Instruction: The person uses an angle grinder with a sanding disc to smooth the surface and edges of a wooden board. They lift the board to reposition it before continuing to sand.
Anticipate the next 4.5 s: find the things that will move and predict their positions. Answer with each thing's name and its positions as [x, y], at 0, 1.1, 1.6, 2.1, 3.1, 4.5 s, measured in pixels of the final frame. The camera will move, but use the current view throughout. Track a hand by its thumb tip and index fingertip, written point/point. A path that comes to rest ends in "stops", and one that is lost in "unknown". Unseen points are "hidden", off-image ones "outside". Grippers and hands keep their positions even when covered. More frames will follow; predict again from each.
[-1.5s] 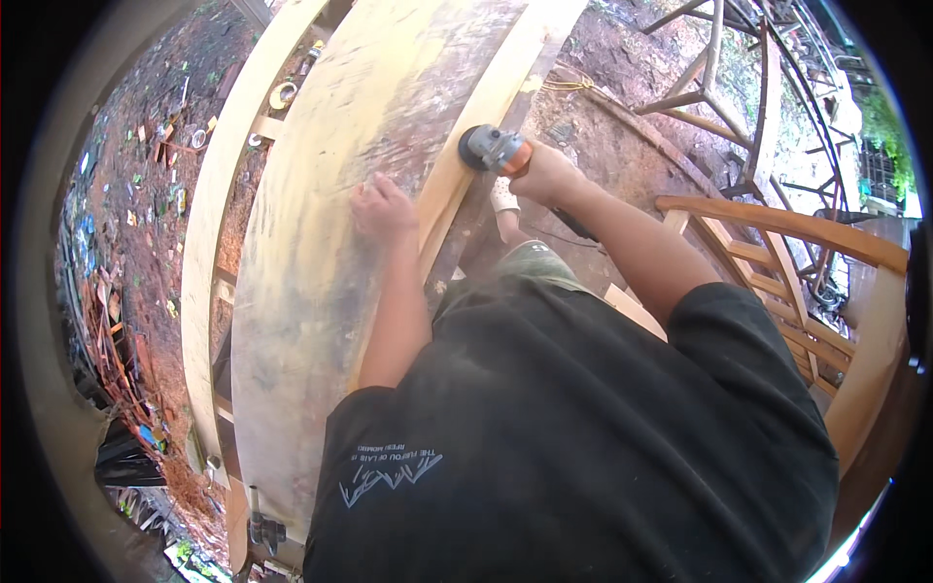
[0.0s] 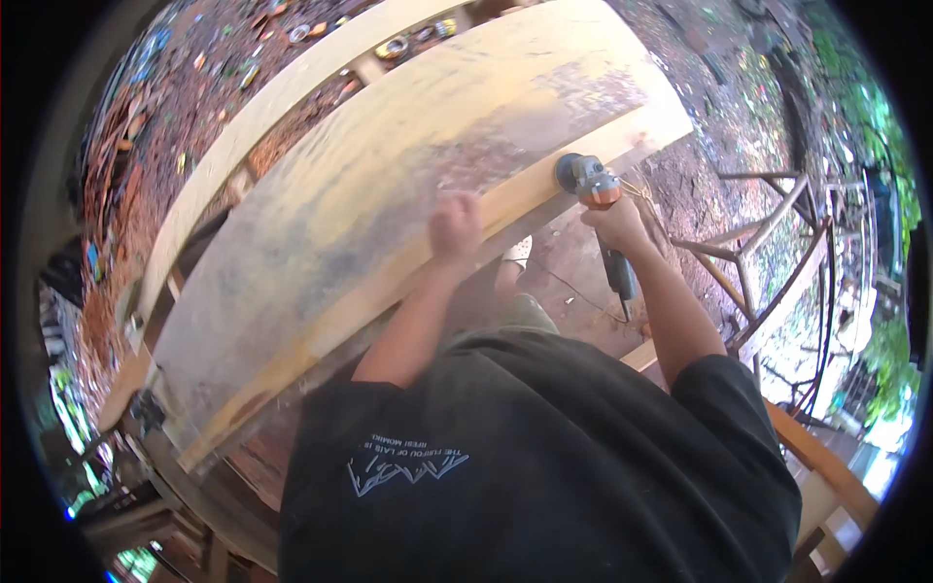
angle grinder with sanding disc: [602, 197] [315, 383] [369, 347] [479, 280] [286, 408] [350, 338]
left hand: [476, 198]/[470, 211] [296, 382]/[318, 370] [354, 345]/[376, 343] [475, 265]/[487, 280] [272, 406]/[290, 400] [335, 332]/[362, 340]
right hand: [587, 217]/[594, 207] [312, 401]/[320, 372] [366, 367]/[383, 331] [470, 289]/[475, 282] [282, 422]/[289, 399] [347, 353]/[362, 336]

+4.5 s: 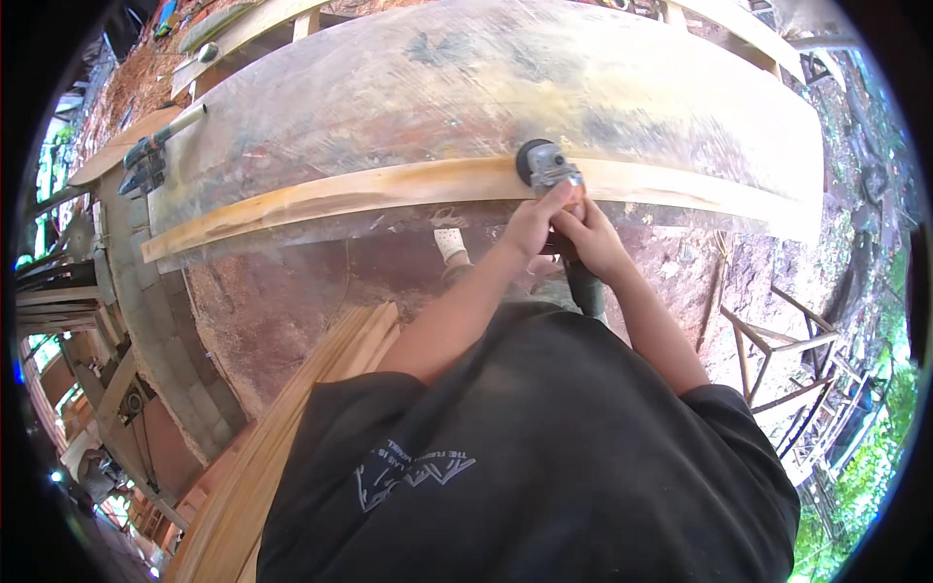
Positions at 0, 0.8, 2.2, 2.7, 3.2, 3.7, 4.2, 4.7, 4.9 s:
angle grinder with sanding disc: [563, 200] [447, 198] [743, 223] [793, 237] [784, 237] [684, 226] [574, 201] [725, 235] [748, 242]
left hand: [561, 182]/[576, 210] [435, 181]/[457, 199] [643, 128]/[621, 123] [628, 131]/[602, 131] [636, 135]/[612, 135] [597, 72]/[582, 82] [541, 27]/[543, 42] [650, 95]/[634, 111] [687, 121]/[667, 119]
right hand: [555, 212]/[559, 207] [434, 213]/[456, 204] [730, 222]/[730, 232] [785, 231]/[784, 238] [776, 231]/[775, 236] [667, 229]/[674, 233] [570, 225]/[582, 218] [712, 240]/[713, 246] [737, 244]/[736, 253]

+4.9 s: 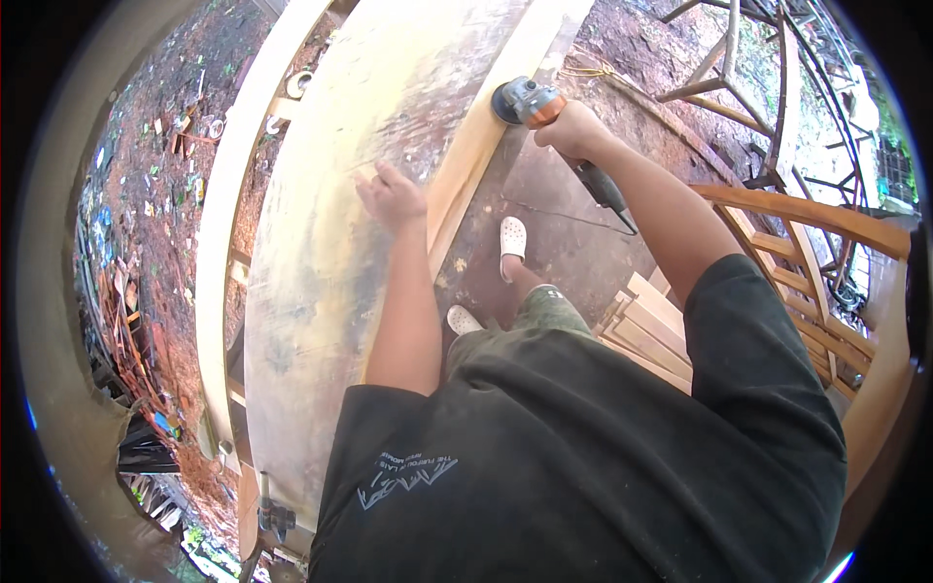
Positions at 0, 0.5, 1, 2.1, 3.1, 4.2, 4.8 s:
angle grinder with sanding disc: [550, 117] [587, 42] [609, 11] [430, 358] [369, 440] [497, 146] [412, 344]
left hand: [380, 163]/[383, 168] [418, 156]/[406, 168] [424, 155]/[413, 171] [426, 367]/[451, 356] [363, 449]/[380, 427] [389, 392]/[373, 386] [425, 384]/[435, 370]
right hand: [542, 139]/[559, 137] [578, 59]/[590, 60] [594, 21]/[598, 21] [428, 369]/[438, 358] [381, 457]/[379, 426] [477, 158]/[480, 155] [423, 358]/[417, 345]

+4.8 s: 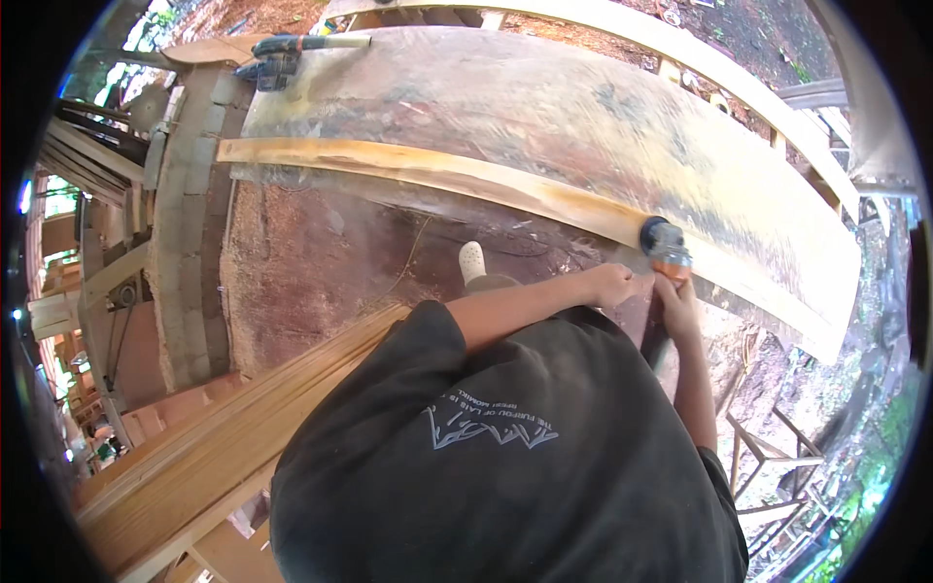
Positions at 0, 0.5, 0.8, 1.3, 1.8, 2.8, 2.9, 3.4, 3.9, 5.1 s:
angle grinder with sanding disc: [669, 267] [471, 183] [382, 165] [482, 184] [598, 234] [773, 340] [763, 332] [646, 286] [464, 215] [516, 234]
long narrow wooden board: [583, 208] [583, 208] [583, 208] [583, 208] [535, 199] [590, 222] [579, 218] [552, 206] stops
left hand: [647, 286]/[630, 287] [454, 170]/[479, 183] [368, 158]/[395, 168] [467, 167]/[490, 187] [424, 178]/[422, 152] [439, 191]/[438, 179] [470, 194]/[468, 182] [601, 281]/[583, 294] [453, 199]/[470, 224] [501, 211]/[520, 238]
right hand: [659, 279]/[659, 269] [460, 189]/[473, 184] [374, 174]/[394, 165] [470, 188]/[490, 184] [583, 240]/[603, 232] [774, 327]/[766, 326] [762, 327]/[755, 326] [632, 283]/[636, 282] [447, 221]/[482, 216] [508, 253]/[522, 243]

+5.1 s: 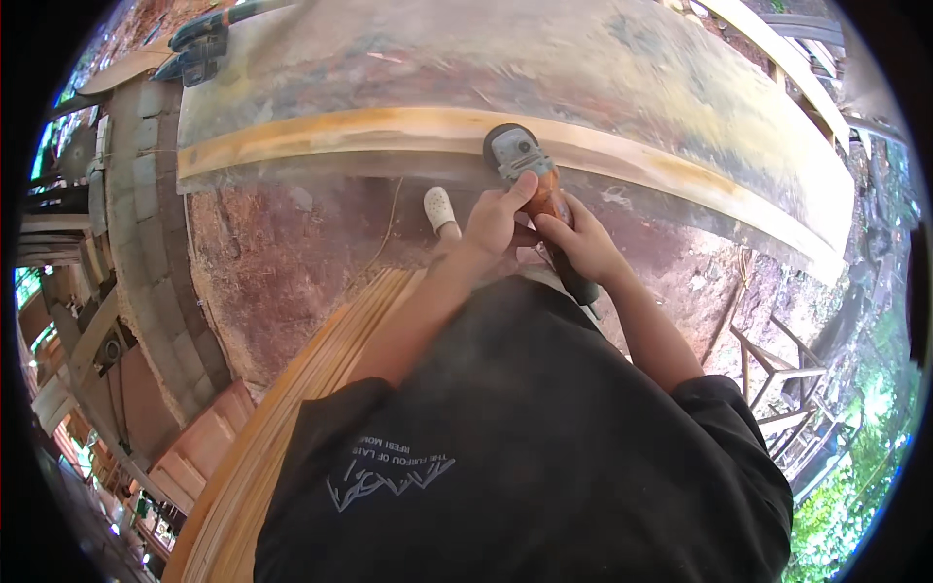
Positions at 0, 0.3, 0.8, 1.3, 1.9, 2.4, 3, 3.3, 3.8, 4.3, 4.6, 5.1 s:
angle grinder with sanding disc: [541, 194] [637, 211] [676, 215] [467, 167] [281, 158] [364, 142] [501, 154] [580, 171] [655, 198] [413, 155] [304, 149] [231, 154]
left hand: [525, 171]/[544, 196] [646, 192]/[641, 213] [700, 208]/[685, 225] [458, 147]/[484, 181] [257, 148]/[294, 146] [345, 126]/[377, 143] [486, 131]/[510, 162] [578, 147]/[589, 181] [678, 185]/[671, 204] [400, 133]/[438, 161] [285, 137]/[321, 153] [211, 148]/[240, 144]
right hand: [538, 219]/[544, 200] [633, 236]/[625, 223] [683, 232]/[668, 228] [461, 177]/[460, 176] [267, 174]/[288, 168] [351, 156]/[367, 160] [487, 166]/[493, 167] [573, 177]/[568, 173] [662, 200]/[646, 200] [420, 163]/[420, 163] [302, 156]/[313, 158] [222, 167]/[243, 164]

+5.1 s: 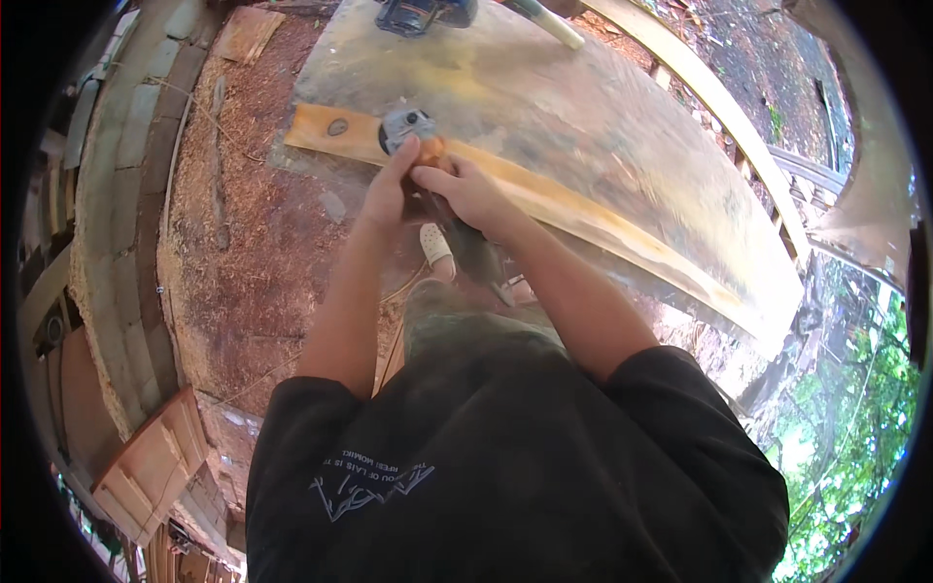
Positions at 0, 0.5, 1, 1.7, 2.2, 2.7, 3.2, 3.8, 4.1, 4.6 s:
angle grinder with sanding disc: [430, 163] [598, 238] [665, 298] [512, 231] [431, 188] [572, 252] [652, 298] [583, 256] [473, 201] [331, 152]
left hand: [409, 139]/[441, 155] [607, 219]/[607, 240] [685, 287]/[674, 296] [509, 216]/[521, 240] [414, 164]/[446, 182] [571, 235]/[579, 255] [668, 288]/[650, 304] [599, 246]/[594, 267] [477, 182]/[494, 207] [315, 133]/[349, 148]
right hand: [421, 176]/[427, 180] [599, 244]/[592, 249] [669, 302]/[657, 294] [505, 244]/[505, 238] [420, 206]/[428, 201] [567, 264]/[560, 258] [652, 302]/[641, 297] [588, 262]/[576, 256] [476, 207]/[471, 210] [319, 152]/[334, 159]

